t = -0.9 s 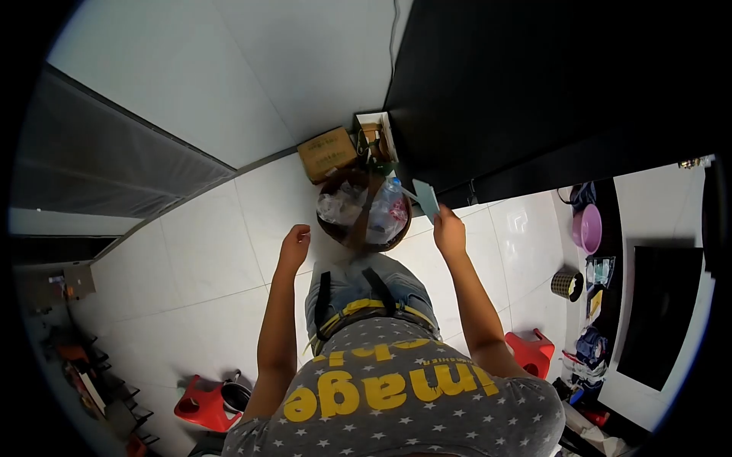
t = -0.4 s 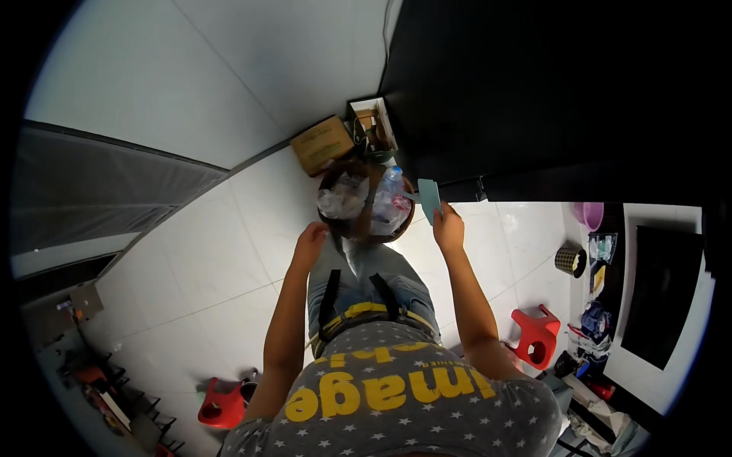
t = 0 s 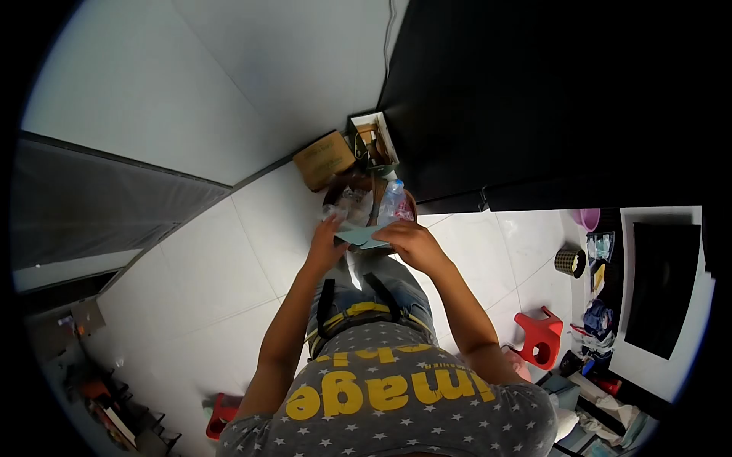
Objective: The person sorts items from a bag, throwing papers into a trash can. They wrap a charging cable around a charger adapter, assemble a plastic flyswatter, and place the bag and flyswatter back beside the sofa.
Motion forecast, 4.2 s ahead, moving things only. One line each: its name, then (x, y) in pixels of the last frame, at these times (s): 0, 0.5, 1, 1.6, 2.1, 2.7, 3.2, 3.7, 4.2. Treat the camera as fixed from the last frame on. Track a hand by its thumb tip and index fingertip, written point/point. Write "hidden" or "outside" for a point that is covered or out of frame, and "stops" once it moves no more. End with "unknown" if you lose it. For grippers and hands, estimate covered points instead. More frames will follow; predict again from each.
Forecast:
light blue plastic flyswatter: (364, 236) (430, 207) (469, 287) (524, 401) (577, 344) (625, 330) (617, 347) (629, 345) (612, 373)
left hand: (345, 242)/(341, 218) (332, 224)/(330, 209) (420, 278)/(438, 258) (504, 371)/(507, 366) (558, 352)/(556, 351) (609, 344)/(606, 344) (614, 326)/(613, 327) (621, 313)/(621, 313) (621, 332)/(619, 332)
right hand: (394, 243)/(383, 236) (455, 234)/(456, 224) (497, 326)/(498, 319) (514, 434)/(516, 432) (542, 384)/(546, 379) (593, 350)/(595, 353) (621, 361)/(622, 361) (628, 348)/(626, 349) (609, 374)/(607, 374)

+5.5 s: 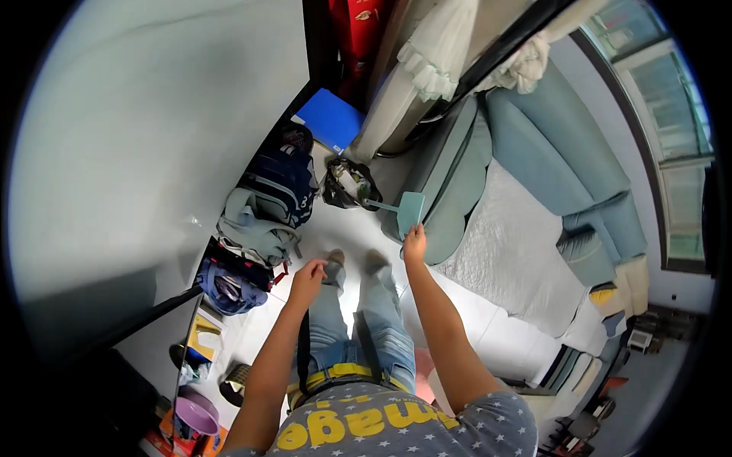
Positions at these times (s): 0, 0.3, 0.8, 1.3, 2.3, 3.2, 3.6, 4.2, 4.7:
light blue plastic flyswatter: (408, 213) (394, 188) (382, 227) (356, 244) (353, 247) (371, 185) (353, 165) (363, 125) (373, 121)
left hand: (320, 266)/(325, 265) (330, 283)/(334, 279) (370, 278)/(372, 275) (360, 289)/(360, 284) (351, 262)/(349, 255) (381, 210)/(365, 190) (367, 173)/(352, 170) (375, 132)/(363, 132) (355, 202)/(348, 197)
right hand: (412, 224)/(414, 220) (398, 201)/(399, 196) (396, 199)/(398, 194) (386, 240)/(384, 237) (358, 234)/(357, 231) (367, 184)/(360, 176) (347, 169)/(345, 170) (363, 142)/(364, 139) (371, 135)/(371, 136)

